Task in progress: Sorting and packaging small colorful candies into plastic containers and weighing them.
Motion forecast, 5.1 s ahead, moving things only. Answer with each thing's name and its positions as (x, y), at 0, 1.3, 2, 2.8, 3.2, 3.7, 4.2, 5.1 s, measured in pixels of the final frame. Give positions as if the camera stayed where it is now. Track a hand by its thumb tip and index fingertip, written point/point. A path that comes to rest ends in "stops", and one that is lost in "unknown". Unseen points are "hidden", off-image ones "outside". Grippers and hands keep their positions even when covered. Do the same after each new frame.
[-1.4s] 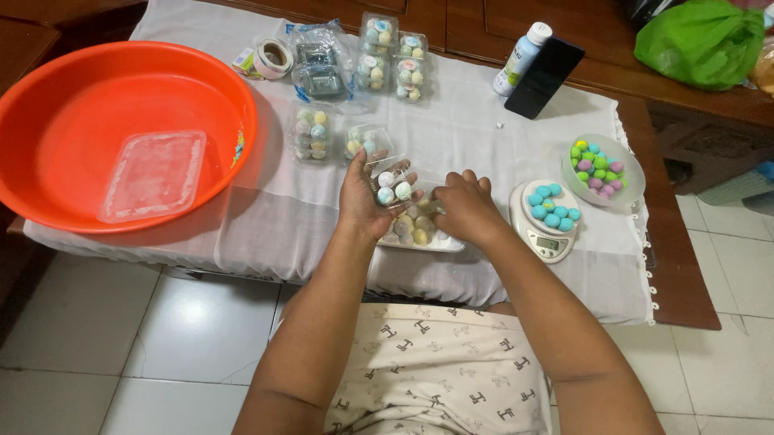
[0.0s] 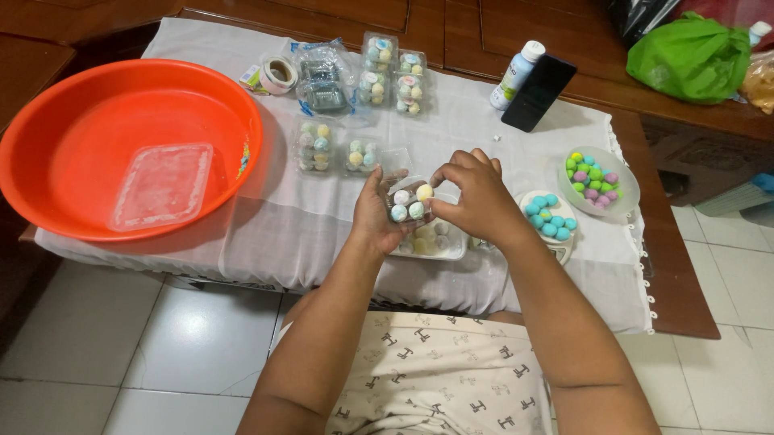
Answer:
clear plastic clamshell candy container: (409, 199) (402, 189) (412, 184) (426, 190) (447, 197) (461, 204) (457, 204) (451, 206)
small metal stapler: (475, 239) (478, 223) (527, 155) (485, 166) (517, 155) (506, 167) (505, 168) (486, 177)
pale yellow candy ball: (424, 192) (404, 187) (412, 177) (422, 183) (442, 195) (451, 197) (459, 199) hidden
left hand: (376, 164)/(401, 170) (392, 172)/(396, 175) (417, 183)/(404, 171) (434, 189)/(416, 160) (457, 207)/(444, 168) (463, 211)/(468, 178) (467, 218)/(450, 184) (457, 219)/(451, 195)
right hand: (429, 206)/(436, 189) (478, 216)/(485, 197) (540, 137)/(517, 131) (455, 176)/(477, 145) (524, 137)/(549, 127) (539, 148)/(528, 144) (545, 144)/(524, 147) (517, 158)/(501, 155)

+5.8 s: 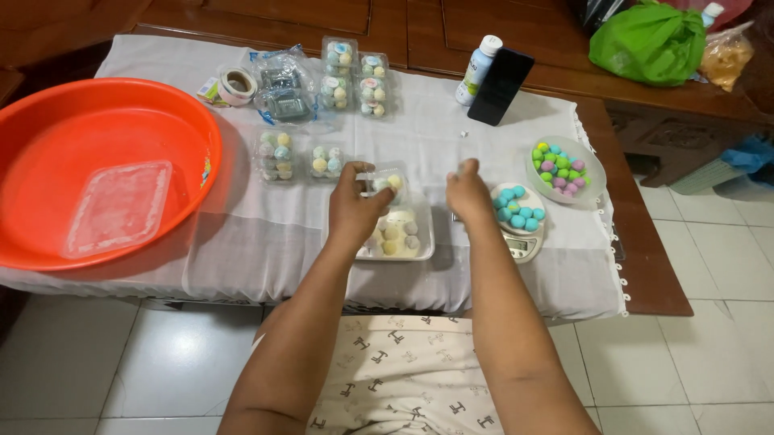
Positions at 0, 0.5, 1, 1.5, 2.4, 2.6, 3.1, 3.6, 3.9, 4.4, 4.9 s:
clear plastic clamshell candy container: (386, 185) (403, 166) (395, 164) stops
small metal stapler: (458, 213) (442, 222) stops
green and white staple box: (209, 88) (209, 88) (209, 88) hidden hidden hidden hidden hidden (303, 89) (401, 163) (411, 171)
roll of sticker labels: (237, 86) (237, 86) (237, 86) (237, 86) (259, 86) (255, 87) (236, 87) stops
pale yellow candy ball: (394, 182) (399, 175) (404, 167) stops
left hand: (389, 192)/(372, 171) (400, 155)/(397, 144) (356, 79)/(347, 62) (224, 100)/(226, 90) (257, 82)/(236, 64) (265, 111)/(249, 93) (226, 99)/(232, 75) (197, 74)/(184, 62) (317, 116)/(302, 80) (413, 187)/(391, 155) (400, 165)/(391, 169)
right hand: (453, 174)/(461, 169) (440, 194)/(454, 181) (446, 182)/(461, 174) (446, 182)/(453, 171) (437, 180)/(443, 169) (436, 181)/(440, 170) (436, 181)/(440, 169) (433, 186)/(437, 172) (426, 182)/(427, 171) (414, 175)/(415, 165) (402, 179)/(404, 159)

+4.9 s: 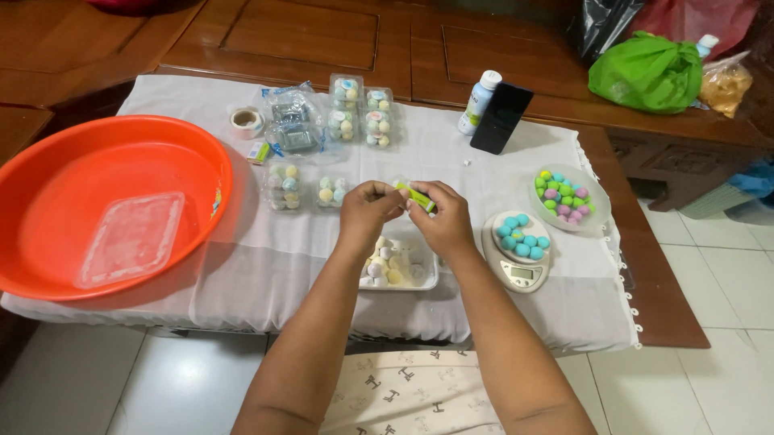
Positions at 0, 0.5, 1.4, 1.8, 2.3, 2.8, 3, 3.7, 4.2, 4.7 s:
green and white staple box: (417, 198) (402, 192) (390, 184) (396, 190) (390, 189) (390, 188) (391, 191) (326, 192) (262, 246) (271, 256)
strip of staples: hidden hidden hidden hidden (438, 187) (420, 204) (414, 209) (458, 181) hidden hidden
left hand: (406, 192)/(397, 195) (384, 182)/(379, 192) (385, 187)/(375, 185) (395, 195)/(383, 189) (385, 193)/(377, 176) (382, 191)/(382, 175) (385, 192)/(385, 178) (324, 198)/(325, 174) (267, 255)/(250, 233) (393, 203)/(387, 194)
right hand: (408, 205)/(410, 186) (411, 205)/(419, 184) (411, 208)/(420, 192) (414, 208)/(415, 206) (445, 184)/(442, 188) (425, 201)/(425, 204) (421, 203)/(420, 206) (467, 180)/(464, 185) (450, 213)/(455, 212) (444, 230)/(457, 213)

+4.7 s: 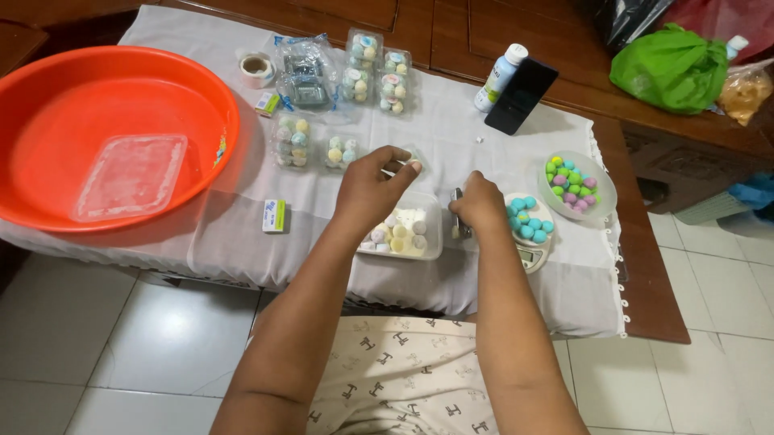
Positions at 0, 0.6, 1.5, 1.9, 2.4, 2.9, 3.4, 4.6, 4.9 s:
small metal stapler: (460, 214) (460, 159) (484, 137) (498, 149) (408, 151) (386, 158) (430, 175) (404, 167) (407, 168)
strip of staples: hidden hidden hidden hidden (472, 191) (472, 191) hidden (406, 188) (397, 187)
left hand: (415, 170)/(408, 161) (438, 177)/(439, 167) (427, 159)/(413, 156) (438, 172)/(432, 170) (364, 131)/(378, 144) (359, 128)/(377, 141) (403, 152)/(412, 164) (375, 142)/(390, 153) (377, 143)/(394, 154)
right hand: (456, 206)/(470, 191) (454, 165)/(465, 154) (454, 157)/(458, 146) (451, 165)/(443, 154) (407, 192)/(404, 184) (383, 208)/(390, 197) (421, 160)/(428, 161) (407, 191)/(408, 179) (397, 195)/(399, 186)

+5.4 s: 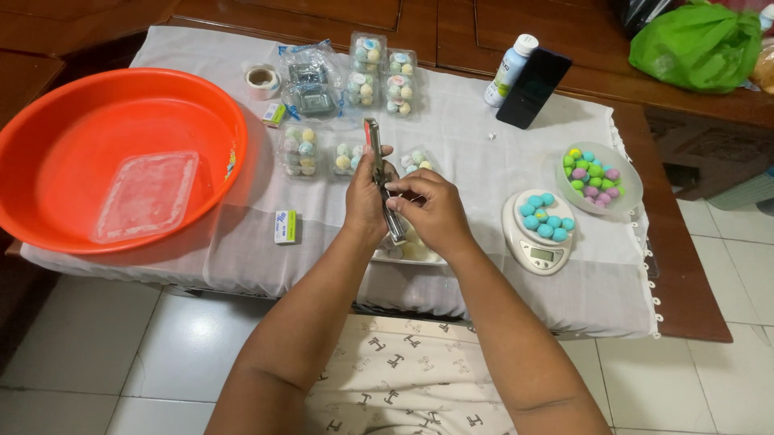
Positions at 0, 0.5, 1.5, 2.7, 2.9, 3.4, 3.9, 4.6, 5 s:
clear plastic clamshell candy container: (417, 162) (417, 162) (417, 162) (422, 164) (427, 166) (448, 164) (463, 189) (457, 179) (434, 160)
small metal stapler: (382, 181) (387, 178) (374, 181) (495, 160) (497, 157) (529, 148) (515, 168) (527, 171) (482, 174)
pale yellow candy ball: (426, 166) (426, 166) (426, 166) (423, 163) (430, 166) (459, 162) (461, 166) (465, 171) (424, 151)
left hand: (370, 148)/(388, 149) (374, 146)/(398, 149) (350, 145)/(376, 142) (413, 165)/(402, 153) (422, 170)/(405, 149) (449, 177)/(444, 148) (471, 202)/(471, 171) (457, 185)/(449, 173) (443, 170)/(418, 162)
right hand: (389, 202)/(390, 186) (407, 182)/(406, 175) (384, 208)/(395, 183) (496, 141)/(494, 146) (496, 143)/(498, 145) (520, 143)/(572, 127) (524, 152)/(528, 142) (577, 154)/(578, 147) (469, 155)/(492, 149)

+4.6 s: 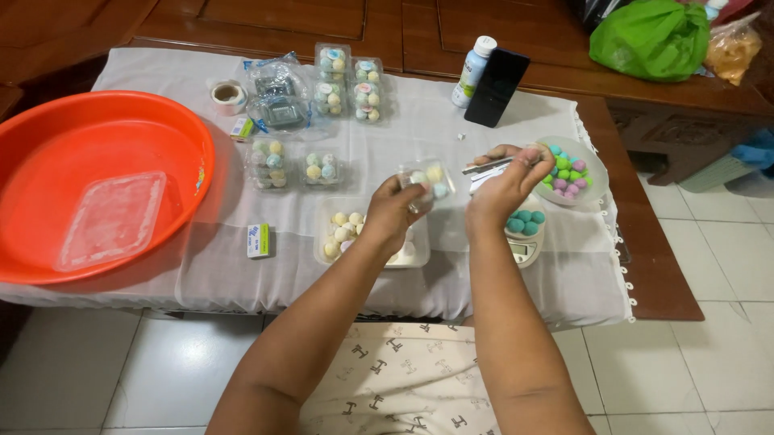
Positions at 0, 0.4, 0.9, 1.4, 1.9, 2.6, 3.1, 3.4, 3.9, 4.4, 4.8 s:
clear plastic clamshell candy container: (427, 182) (403, 165) (404, 191) (440, 198) (455, 202) (315, 134) (314, 144) (313, 155) (315, 161) stops
small metal stapler: (490, 170) (447, 176) (457, 174) (483, 172) (489, 174) (436, 220) stops
pale yellow candy ball: (434, 174) (393, 156) (396, 191) hidden hidden (310, 127) hidden hidden hidden hidden hidden
left hand: (426, 188)/(418, 176) (410, 174)/(387, 168) (418, 195)/(403, 168) (448, 205)/(452, 176) (452, 208)/(465, 185) (317, 140)/(294, 118) (308, 143)/(312, 133) (310, 145)/(311, 137) (329, 186)/(340, 141) (334, 170)/(336, 133) (259, 96)/(268, 92)
right hand: (536, 151)/(537, 143) (435, 158)/(457, 150) (457, 154)/(467, 147) (524, 154)/(526, 151) (536, 144)/(530, 142) (428, 202)/(441, 184) (431, 181)/(448, 166) stops

